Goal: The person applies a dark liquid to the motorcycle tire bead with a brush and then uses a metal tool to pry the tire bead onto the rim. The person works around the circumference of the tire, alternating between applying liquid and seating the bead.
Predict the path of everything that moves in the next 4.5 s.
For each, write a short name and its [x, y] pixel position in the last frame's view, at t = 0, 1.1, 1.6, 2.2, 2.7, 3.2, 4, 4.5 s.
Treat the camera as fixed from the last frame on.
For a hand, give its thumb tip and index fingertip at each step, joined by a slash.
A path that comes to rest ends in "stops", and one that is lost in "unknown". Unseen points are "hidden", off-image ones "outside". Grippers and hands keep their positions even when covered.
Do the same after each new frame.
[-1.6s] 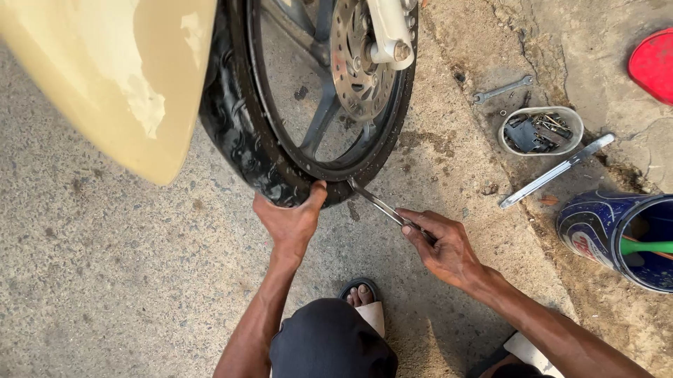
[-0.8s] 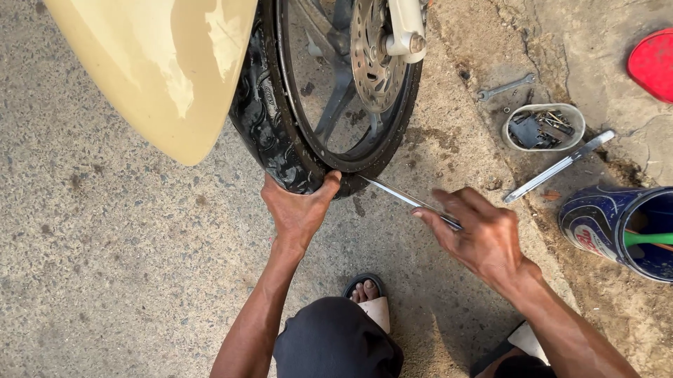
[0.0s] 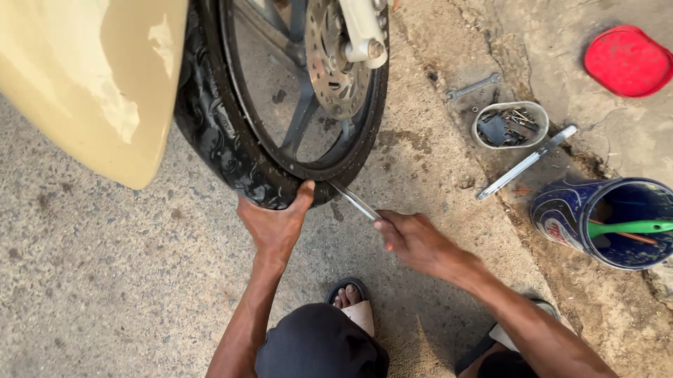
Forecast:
metal tire lever: [370, 213] [426, 203] [441, 205] [441, 205] hidden hidden hidden hidden
motorcycle front wheel with black tire: [292, 89] [271, 62] [332, 33] [332, 33] [332, 33] hidden hidden hidden
left hand: [307, 184]/[280, 170] [321, 170]/[271, 148] unknown
right hand: [385, 225]/[379, 223] [430, 227]/[438, 221] outside outside unknown

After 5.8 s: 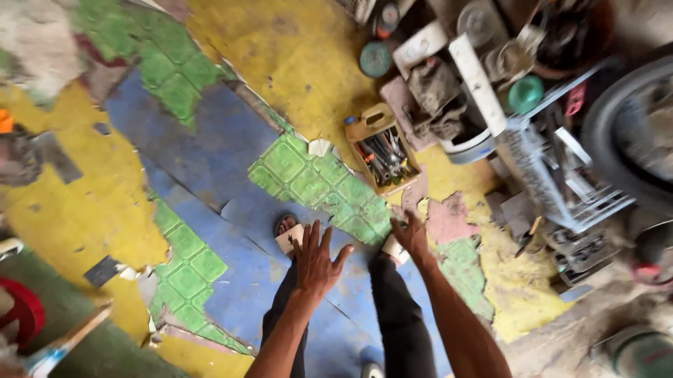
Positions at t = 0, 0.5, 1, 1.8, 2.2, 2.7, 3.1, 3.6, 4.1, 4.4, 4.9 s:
orange-handled pliers: [370, 161] [370, 161] [370, 161] [370, 161] [375, 163] [361, 172] [361, 172] [360, 170] [353, 171] [350, 176] [335, 169]
metal locking pliers: hidden hidden hidden hidden hidden [377, 162] [372, 168] [363, 153] stops
left hand: [352, 248]/[329, 228] [365, 231]/[349, 217] [359, 229]/[349, 222] [364, 228]/[356, 223] [363, 226]/[357, 222] [360, 223]/[354, 220] stops
right hand: [385, 209]/[403, 197] [374, 165]/[406, 140] [374, 171]/[394, 154] [380, 173]/[387, 168] [397, 176]/[405, 178] [365, 195]/[372, 185] [350, 191]/[360, 192] [372, 157]/[382, 150] [360, 164]/[371, 156] [364, 183]/[368, 184] [390, 174]/[396, 168]

